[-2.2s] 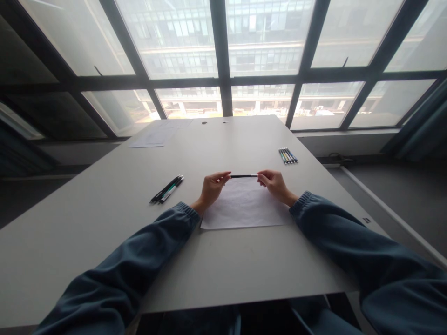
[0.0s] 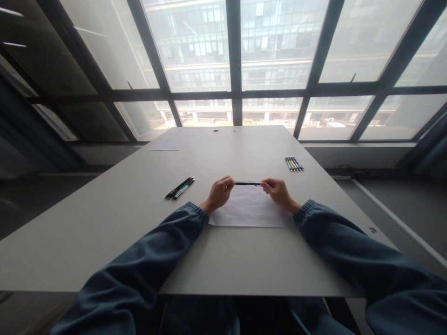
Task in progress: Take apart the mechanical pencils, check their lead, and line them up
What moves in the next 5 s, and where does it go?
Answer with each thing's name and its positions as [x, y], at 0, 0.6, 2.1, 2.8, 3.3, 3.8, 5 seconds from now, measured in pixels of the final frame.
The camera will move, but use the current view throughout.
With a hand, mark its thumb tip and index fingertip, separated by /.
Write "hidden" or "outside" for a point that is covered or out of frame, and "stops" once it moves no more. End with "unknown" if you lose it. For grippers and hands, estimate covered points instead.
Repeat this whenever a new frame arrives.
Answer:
left hand: [234, 182]/[233, 190] [237, 184]/[237, 177] [234, 180]/[236, 182] [237, 183]/[236, 183] [236, 183]/[236, 183] [235, 182]/[234, 189] [236, 183]/[237, 182]

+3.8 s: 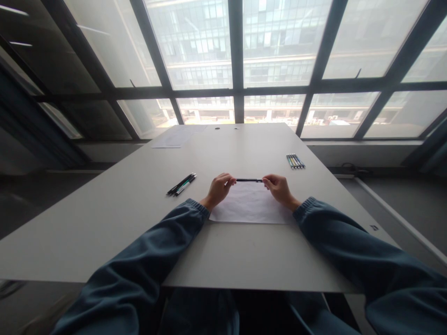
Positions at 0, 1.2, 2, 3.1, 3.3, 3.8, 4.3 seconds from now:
black mechanical pencil barrel: [251, 181] [251, 179] [251, 179] [253, 178] [257, 175] [268, 167] [261, 172]
left hand: [235, 179]/[234, 186] [237, 179]/[238, 179] [233, 176]/[232, 185] [235, 177]/[236, 178] [233, 175]/[233, 176] [231, 173]/[232, 179] [237, 179]/[236, 182]
right hand: [263, 179]/[263, 183] [263, 178]/[263, 183] [263, 178]/[263, 182] [265, 177]/[265, 180] [269, 173]/[268, 177] [279, 166]/[277, 168] [268, 171]/[268, 170]

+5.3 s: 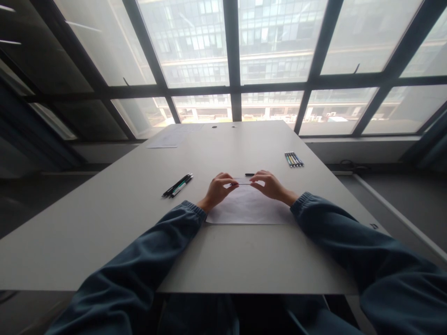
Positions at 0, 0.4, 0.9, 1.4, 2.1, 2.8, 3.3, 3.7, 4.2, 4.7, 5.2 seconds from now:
thin inner lead tube: [244, 184] [245, 184] [248, 183] [254, 182] stops
left hand: [239, 186]/[238, 185] [239, 186]/[240, 185] [238, 186]/[239, 184] [236, 187]/[236, 187] [231, 182]/[234, 182] [224, 178]/[230, 171] [222, 180]/[226, 175] [223, 180]/[226, 177] [223, 180]/[226, 177] [231, 182]/[232, 181] [235, 187]/[235, 187]
right hand: [251, 184]/[250, 184] [252, 184]/[252, 188] [255, 183]/[255, 187] [260, 181]/[259, 184] [259, 179]/[261, 184] [268, 173]/[263, 171] [273, 176]/[270, 173] [273, 177]/[270, 175] [273, 176]/[271, 175] [274, 172]/[271, 171] [263, 181]/[262, 183]

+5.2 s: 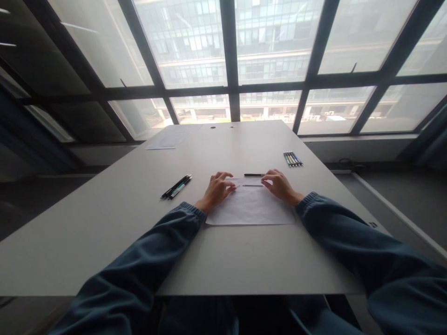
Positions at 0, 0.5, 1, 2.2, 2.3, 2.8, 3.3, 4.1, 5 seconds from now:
right hand: [263, 182]/[262, 183] [263, 185]/[261, 187] [261, 183]/[261, 186] [257, 186]/[257, 189] stops

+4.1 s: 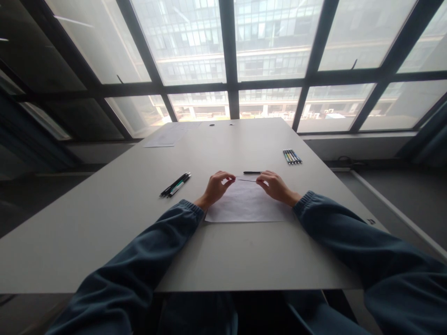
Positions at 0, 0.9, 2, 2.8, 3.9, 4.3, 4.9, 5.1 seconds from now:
black mechanical pencil barrel: [256, 172] [256, 172] [256, 172] [256, 172] [261, 171] [260, 172] [251, 178] [249, 179]
thin inner lead tube: [248, 181] [247, 182] [246, 187] [244, 184] [235, 172] [237, 175] hidden hidden
left hand: [235, 180]/[235, 180] [238, 183]/[238, 182] [241, 187]/[241, 189] [238, 184]/[238, 187] [229, 175]/[230, 176] [230, 176]/[231, 178] [236, 180]/[236, 183] [236, 180]/[237, 183]
right hand: [258, 181]/[257, 185] [256, 183]/[256, 186] [252, 187]/[252, 191] [264, 171]/[261, 169] [268, 172]/[267, 174] [267, 172]/[266, 174] [261, 179]/[258, 178] [260, 180]/[255, 179]

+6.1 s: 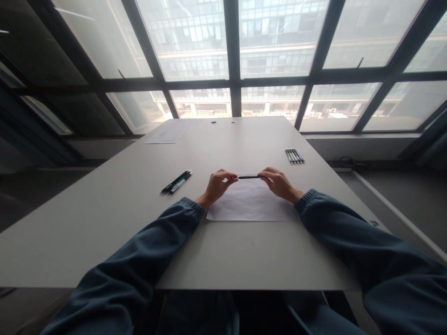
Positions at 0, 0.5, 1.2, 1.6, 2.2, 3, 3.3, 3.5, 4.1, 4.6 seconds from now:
left hand: [238, 179]/[237, 178] [238, 178]/[237, 176] [238, 179]/[238, 178] [238, 180]/[239, 179] [238, 180]/[238, 180] [235, 174]/[230, 186] [238, 177]/[234, 184] [239, 179]/[237, 179] [232, 173]/[233, 182] [237, 176]/[233, 186]

